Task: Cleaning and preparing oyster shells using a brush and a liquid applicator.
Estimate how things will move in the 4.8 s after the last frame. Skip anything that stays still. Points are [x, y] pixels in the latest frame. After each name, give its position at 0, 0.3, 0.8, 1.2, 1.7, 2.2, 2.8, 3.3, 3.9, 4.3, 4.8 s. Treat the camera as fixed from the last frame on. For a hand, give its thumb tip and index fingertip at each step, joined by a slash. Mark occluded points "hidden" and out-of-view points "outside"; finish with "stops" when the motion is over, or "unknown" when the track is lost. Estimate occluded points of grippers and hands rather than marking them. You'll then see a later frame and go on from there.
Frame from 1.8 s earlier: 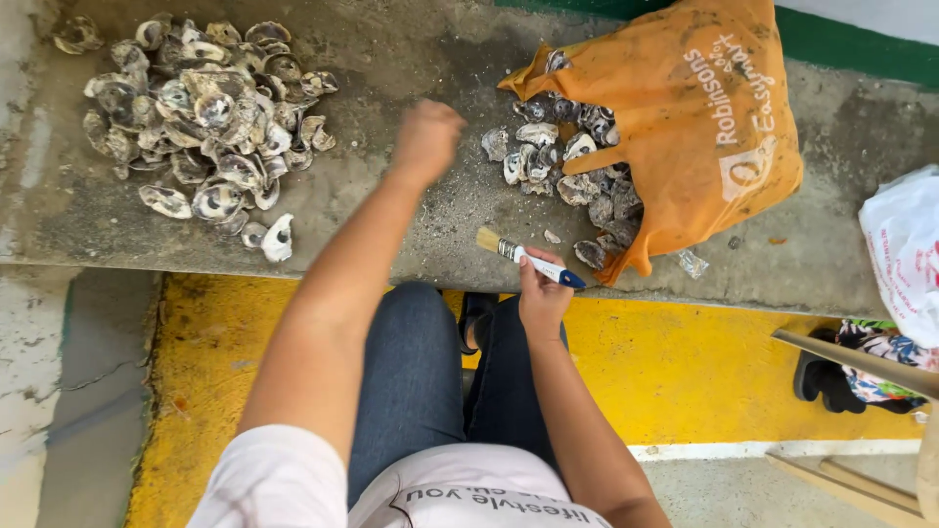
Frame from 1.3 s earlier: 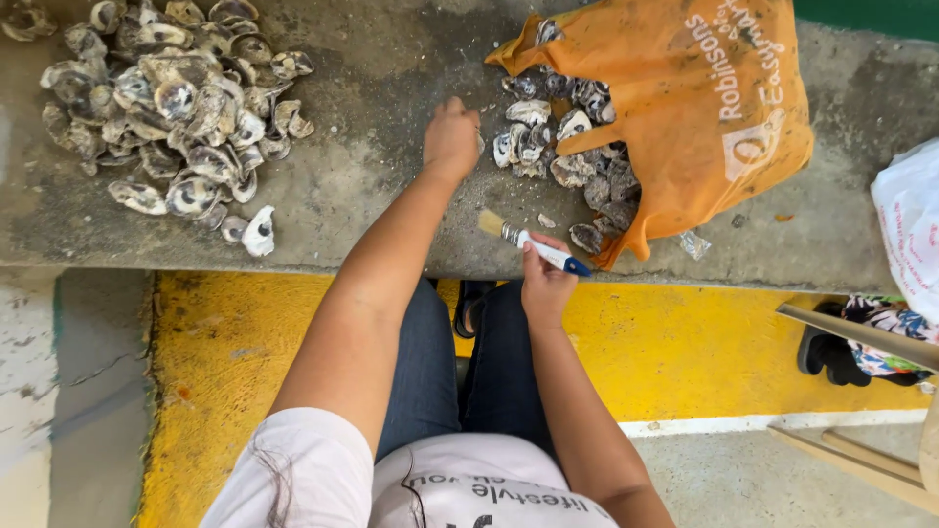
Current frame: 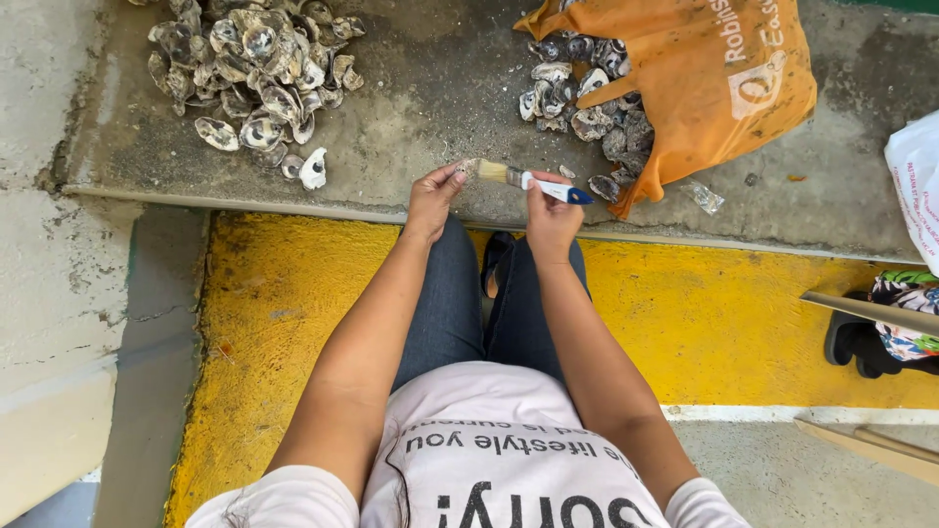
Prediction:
paintbrush with white and blue handle: [533, 182] [529, 182] [543, 183] [541, 180] [531, 181] [535, 179] [553, 174] [558, 179] [549, 173] stops
gray and white oyster shell: [467, 167] [467, 169] [471, 169] [471, 163] [471, 161] [486, 159] [483, 164] [486, 163] [477, 165] [477, 163] [473, 150]
left hand: [463, 175]/[464, 162] [465, 178]/[467, 165] [464, 177]/[467, 164] [456, 166]/[462, 164] [457, 153]/[464, 155] [467, 157]/[473, 155] [468, 159]/[474, 157] [481, 174]/[484, 152] [477, 177]/[482, 159] [477, 179]/[480, 160] [471, 161]/[474, 146]
right hand: [530, 183]/[535, 175] [524, 182]/[529, 175] [540, 180]/[546, 173] [536, 180]/[541, 172] [527, 184]/[533, 175] [532, 182]/[538, 173] [549, 175]/[554, 167] [551, 177]/[557, 170] [543, 173]/[548, 165] stops

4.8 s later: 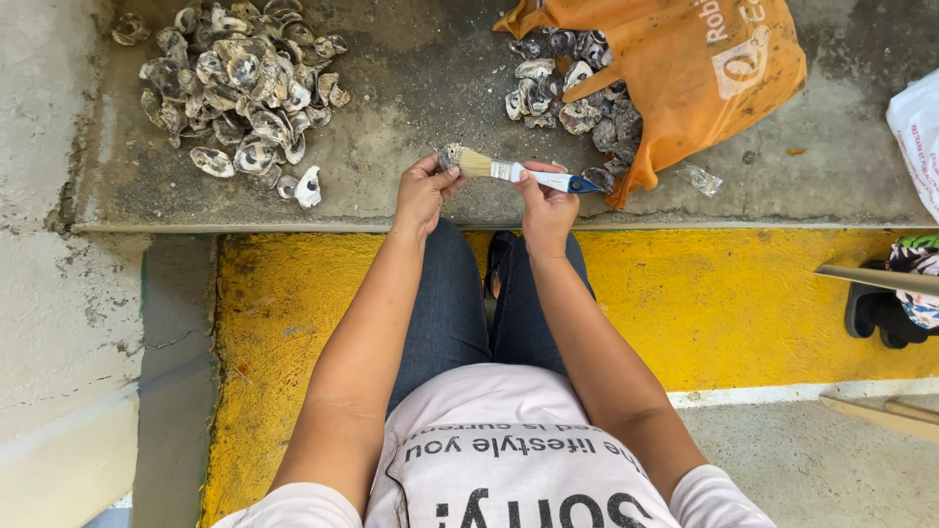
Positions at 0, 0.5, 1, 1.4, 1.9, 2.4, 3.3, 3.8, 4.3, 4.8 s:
paintbrush with white and blue handle: [527, 175] [544, 168] [517, 175] [529, 167] [506, 175] [515, 173] [522, 175] [525, 166] [529, 162] [544, 151]
left hand: [456, 169]/[458, 154] [451, 168]/[454, 154] [451, 172]/[457, 133] [452, 173]/[460, 136] [457, 171]/[470, 139] [449, 160]/[463, 134] [449, 168]/[448, 133] [442, 165]/[446, 133] [441, 166]/[447, 149] [446, 165]/[451, 149]
right hand: [524, 173]/[528, 165] [541, 167]/[546, 159] [513, 178]/[518, 167] [524, 168]/[530, 158] [502, 181]/[507, 167] [510, 175]/[515, 165] [514, 178]/[520, 166] [521, 165]/[525, 157] [531, 158]/[531, 151] [542, 149]/[546, 142]

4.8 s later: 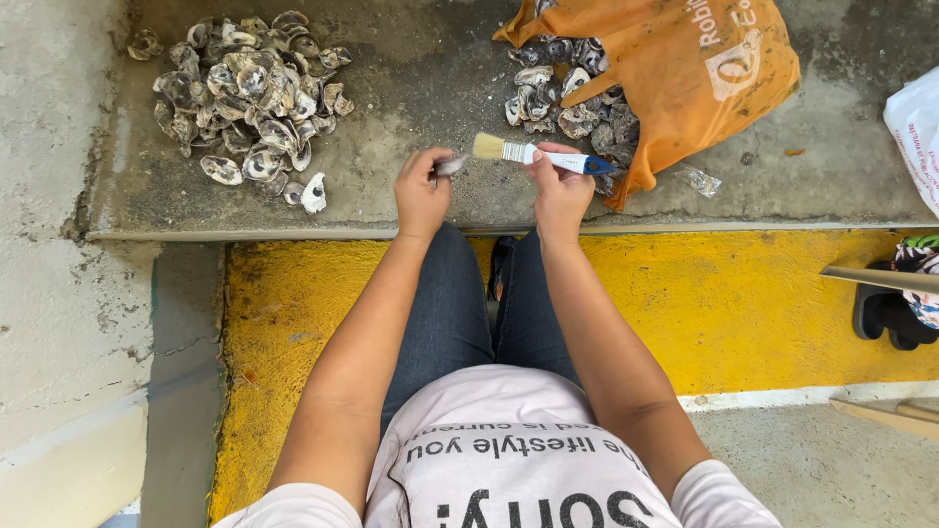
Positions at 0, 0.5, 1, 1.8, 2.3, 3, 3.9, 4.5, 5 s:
paintbrush with white and blue handle: [540, 155] [514, 171] [506, 173] [518, 170] [521, 172] [518, 171] [509, 173] [525, 168] [527, 166]
gray and white oyster shell: [449, 166] [457, 158] [463, 155] [469, 161] [466, 163] [465, 164] [463, 153] stops
left hand: [445, 171]/[449, 155] [450, 166]/[456, 147] [456, 169]/[459, 148] [460, 168]/[460, 153] [450, 158]/[458, 146] [448, 156]/[461, 147] [453, 160]/[457, 141] [443, 158]/[452, 147] [445, 152]/[450, 149]
right hand: [538, 153]/[542, 146] [507, 173]/[514, 161] [500, 178]/[506, 167] [512, 172]/[519, 160] [513, 174]/[519, 164] [512, 174]/[515, 164] [505, 176]/[511, 166] [519, 172]/[527, 160] [519, 170]/[527, 158]

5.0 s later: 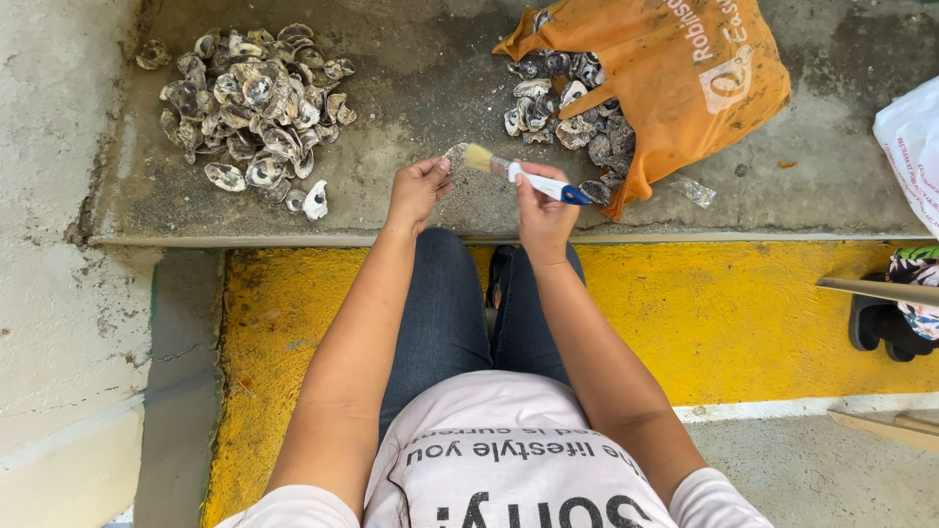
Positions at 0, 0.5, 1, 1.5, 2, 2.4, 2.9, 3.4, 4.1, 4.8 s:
left hand: [445, 161]/[450, 159] [455, 169]/[456, 164] [447, 167]/[455, 168] [433, 154]/[445, 162] [444, 158]/[454, 163] [458, 170]/[459, 160] [452, 166]/[456, 160] [438, 155]/[450, 161] [468, 178]/[467, 153] [457, 177]/[458, 157]

